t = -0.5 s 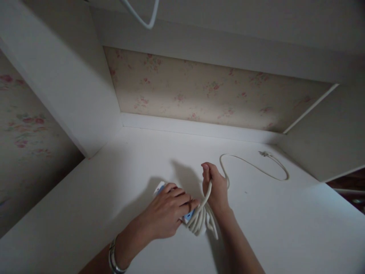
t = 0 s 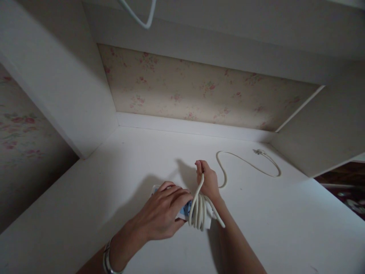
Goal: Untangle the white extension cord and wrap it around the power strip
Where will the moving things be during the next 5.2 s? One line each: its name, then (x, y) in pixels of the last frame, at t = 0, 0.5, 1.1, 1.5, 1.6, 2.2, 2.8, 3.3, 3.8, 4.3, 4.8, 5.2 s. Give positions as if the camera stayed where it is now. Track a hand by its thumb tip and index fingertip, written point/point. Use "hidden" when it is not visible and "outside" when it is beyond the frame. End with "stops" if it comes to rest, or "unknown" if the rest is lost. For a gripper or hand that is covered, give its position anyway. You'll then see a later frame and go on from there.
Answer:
white and blue power strip: (185, 210) (189, 213) (178, 190) (166, 175) (164, 172) (168, 178) (169, 182) (178, 195) (185, 211) (180, 201) (167, 177) (162, 169)
white extension cord with plug: (221, 167) (221, 170) (218, 168) (216, 166) (216, 166) (224, 169) (225, 168) (224, 167) (221, 165) (217, 167) (213, 172) (216, 177)
left hand: (185, 217)/(195, 201) (197, 230)/(193, 204) (184, 199)/(183, 178) (173, 180)/(167, 164) (169, 175)/(163, 162) (168, 184)/(173, 172) (170, 191)/(174, 172) (181, 208)/(182, 186) (190, 224)/(191, 201) (183, 211)/(186, 193) (173, 183)/(168, 166) (167, 176)/(162, 160)
right hand: (198, 163)/(195, 165) (186, 170)/(187, 174) unknown

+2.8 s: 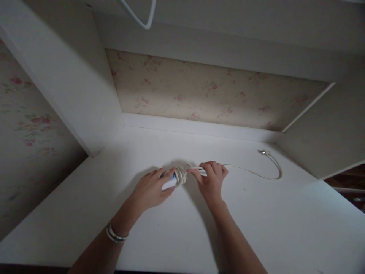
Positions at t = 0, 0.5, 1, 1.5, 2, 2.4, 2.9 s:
white and blue power strip: (171, 180) (180, 192) (186, 207) (181, 197) (169, 174) (165, 166) (173, 173)
white extension cord with plug: (226, 166) (225, 165) (223, 164) (218, 166) (215, 170) (217, 175) (217, 174)
left hand: (172, 188)/(176, 169) (183, 204)/(184, 184) (190, 219)/(192, 198) (184, 207)/(187, 189) (175, 180)/(170, 163) (170, 173)/(165, 158) (173, 182)/(175, 164)
right hand: (192, 167)/(199, 168) (191, 169)/(197, 167) (200, 164)/(205, 177) (201, 161)/(203, 177) (186, 177)/(188, 191) (184, 175)/(189, 186) (182, 183)/(188, 192)

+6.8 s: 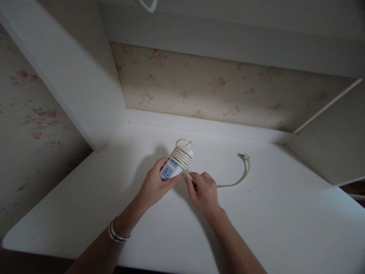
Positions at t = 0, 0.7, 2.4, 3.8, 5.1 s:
white and blue power strip: (174, 164) (173, 162) (182, 176) (183, 186) (183, 177)
white extension cord with plug: (219, 186) (197, 174) (196, 169) (197, 179) (195, 172)
left hand: (179, 177)/(172, 161) (166, 175)/(169, 159) (181, 189)/(174, 166) (173, 193)/(185, 178) (177, 186)/(181, 168)
right hand: (186, 177)/(187, 181) (201, 169)/(200, 169) (198, 174)/(197, 174) (209, 169)/(212, 166) (195, 183)/(192, 184)

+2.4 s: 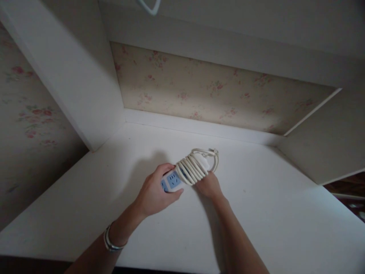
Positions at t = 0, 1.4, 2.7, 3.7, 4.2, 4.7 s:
white and blue power strip: (181, 175) (182, 185) (182, 177) (181, 180) (183, 181) (182, 184)
white extension cord with plug: (194, 169) (196, 178) (193, 172) (192, 176) stops
left hand: (179, 188)/(174, 166) (172, 192)/(184, 178) (176, 185)/(180, 168) (179, 191)/(183, 175) (180, 192)/(185, 178) (182, 193)/(186, 184)
right hand: (196, 173)/(194, 174) (207, 169)/(210, 166) (193, 182)/(190, 184) (184, 196)/(185, 190) (182, 213)/(183, 207) (191, 177)/(192, 176)

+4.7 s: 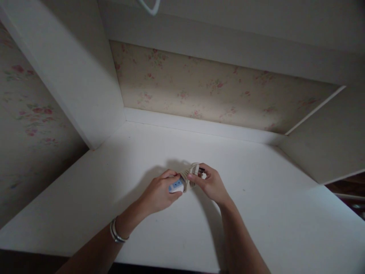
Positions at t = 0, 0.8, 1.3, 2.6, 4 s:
white and blue power strip: (181, 182) (182, 189) (183, 186) (186, 185) (200, 181)
white extension cord with plug: (191, 174) (186, 184) (187, 182) (193, 181) (207, 167)
left hand: (181, 191)/(185, 182) (182, 197)/(187, 185) (182, 195)/(185, 179) (180, 191)/(185, 177) (189, 198)/(193, 174)
right hand: (190, 176)/(191, 174) (185, 174)/(182, 174) (185, 171)/(184, 171) (198, 192)/(202, 187) (205, 177)/(196, 175)

